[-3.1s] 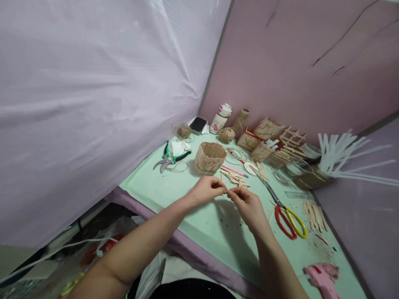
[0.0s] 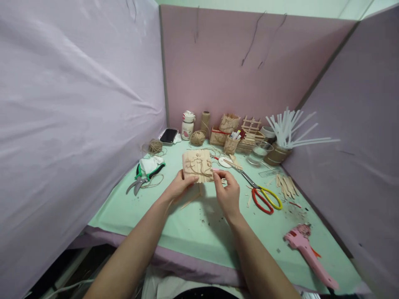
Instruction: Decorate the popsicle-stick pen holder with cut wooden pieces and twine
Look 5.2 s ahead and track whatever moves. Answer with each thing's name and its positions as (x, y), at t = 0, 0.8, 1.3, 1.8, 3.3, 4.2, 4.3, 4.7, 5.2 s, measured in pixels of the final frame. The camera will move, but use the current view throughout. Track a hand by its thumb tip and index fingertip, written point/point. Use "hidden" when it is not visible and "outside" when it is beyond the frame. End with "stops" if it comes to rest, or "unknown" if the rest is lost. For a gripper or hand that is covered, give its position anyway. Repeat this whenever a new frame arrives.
small cut wooden piece: (212, 171) (220, 172) (217, 173) (209, 174) (214, 173) (211, 173) (211, 173) (211, 173) (208, 173)
left hand: (200, 176)/(198, 168) (179, 168)/(192, 160) (192, 171)/(189, 161) (200, 176)/(193, 164) (199, 178)/(194, 165) (201, 179)/(196, 165) (201, 179)/(196, 165) (200, 177)/(199, 168) (199, 179)/(200, 169)
right hand: (216, 173)/(212, 175) (224, 174)/(220, 175) (220, 175)/(216, 176) (211, 177)/(209, 180) (217, 175)/(213, 176) (213, 175)/(210, 174) (213, 175)/(210, 173) (214, 176)/(211, 173) (212, 180)/(207, 174)

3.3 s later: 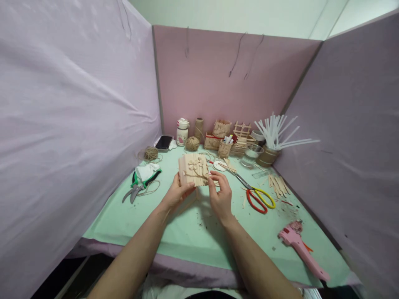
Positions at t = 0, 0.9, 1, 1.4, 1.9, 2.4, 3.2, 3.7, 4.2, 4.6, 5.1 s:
popsicle-stick pen holder: (193, 170) (195, 170) (194, 170) (195, 170) (196, 171) (199, 172) (199, 172) (200, 174) (186, 177) (181, 183) (180, 182)
small cut wooden piece: (208, 176) (206, 176) (206, 177) (206, 176) (203, 177) (203, 178) (203, 178) (206, 180) (253, 179) (262, 199) (263, 204)
left hand: (194, 182)/(190, 170) (197, 183)/(192, 170) (197, 183)/(192, 170) (195, 181)/(194, 172) (195, 183)/(196, 174) (196, 184)/(198, 172) (195, 183)/(199, 172) (199, 188)/(195, 174) (191, 194)/(175, 169) (183, 209)/(168, 184) (235, 215)/(239, 217)
right hand: (211, 179)/(208, 179) (208, 178)/(205, 177) (208, 178)/(205, 177) (209, 179)/(206, 177) (207, 183)/(202, 177) (208, 183)/(203, 178) (210, 184)/(204, 180) (209, 180)/(206, 180) (254, 178)/(255, 178) (264, 199)/(264, 200) (265, 205)/(265, 206)

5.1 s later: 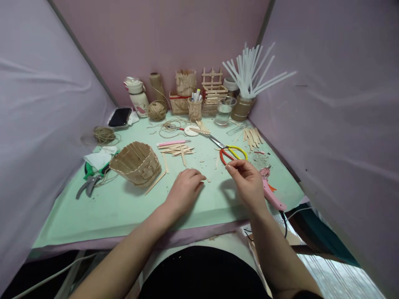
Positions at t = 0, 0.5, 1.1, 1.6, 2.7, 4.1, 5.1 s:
small cut wooden piece: (226, 165) (222, 166) (202, 167) (200, 166) (200, 166) (199, 167) (198, 171)
small cut wooden piece: (203, 181) (202, 175) (200, 167) (198, 169) (197, 169) stops
left hand: (201, 182)/(207, 182) (209, 176)/(209, 179) (201, 165)/(201, 168) (200, 165)/(196, 165) (200, 166)/(194, 165) (200, 167)/(197, 168) (196, 168)/(197, 167)
right hand: (227, 166)/(228, 167) (223, 167)/(225, 167) (202, 164)/(205, 166) (200, 165)/(202, 166) (200, 164)/(202, 167) (199, 167)/(201, 170) (195, 173)/(201, 172)

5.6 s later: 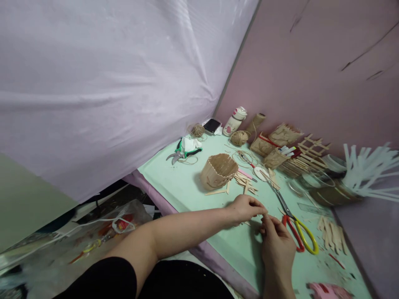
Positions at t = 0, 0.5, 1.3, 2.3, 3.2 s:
small cut wooden piece: (264, 215) (263, 215) (265, 213) (283, 229) (266, 236)
small cut wooden piece: (266, 212) (266, 212) (266, 209) (261, 200) hidden
left hand: (268, 211)/(267, 212) (270, 211)/(267, 212) (265, 203)/(267, 210) (262, 200)/(260, 202) (274, 229)/(264, 232)
right hand: (264, 213)/(263, 217) (264, 213)/(263, 217) (266, 211)/(263, 216) (287, 230)/(280, 230) (267, 232)/(267, 245)

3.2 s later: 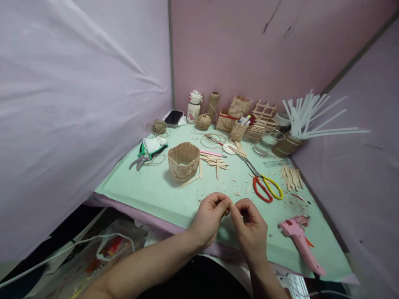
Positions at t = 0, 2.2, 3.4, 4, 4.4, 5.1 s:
popsicle-stick pen holder: (184, 160) (210, 160) (202, 165) (199, 160) (201, 153) (198, 149)
left hand: (233, 199)/(229, 204) (168, 174)/(169, 169) (179, 182)/(177, 162) (178, 180)/(170, 158) (202, 177)/(178, 146) (203, 167)/(177, 141)
right hand: (231, 203)/(234, 214) (228, 157)/(208, 154) (214, 165)/(201, 158) (210, 161)/(203, 150) (202, 159)/(223, 141) (198, 167)/(224, 139)

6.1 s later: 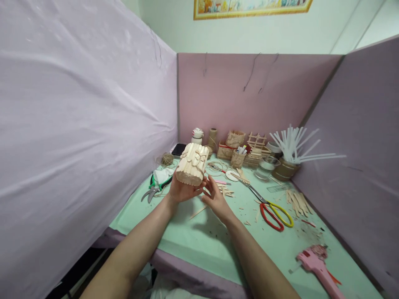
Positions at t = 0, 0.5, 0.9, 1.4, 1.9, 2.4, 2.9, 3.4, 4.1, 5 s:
popsicle-stick pen holder: (193, 164) (186, 146) (181, 154) (189, 160) (197, 165) (196, 162) (193, 158) (192, 159) (193, 164) (191, 169)
left hand: (180, 167)/(203, 171) (176, 152)/(188, 149) (174, 156)/(188, 154) (179, 165)/(193, 163) (189, 175)/(193, 166) (192, 171)/(193, 161) (187, 165)/(193, 163) (197, 171)/(182, 159) (201, 177)/(184, 166) (182, 175)/(178, 177)
right hand: (200, 194)/(205, 175) (201, 195)/(196, 198) (201, 195)/(198, 195) (208, 189)/(206, 186) (205, 191)/(217, 176) (206, 190)/(219, 176) (206, 191)/(218, 176) (207, 190)/(219, 177) (242, 194)/(254, 180) (234, 198)/(243, 187)

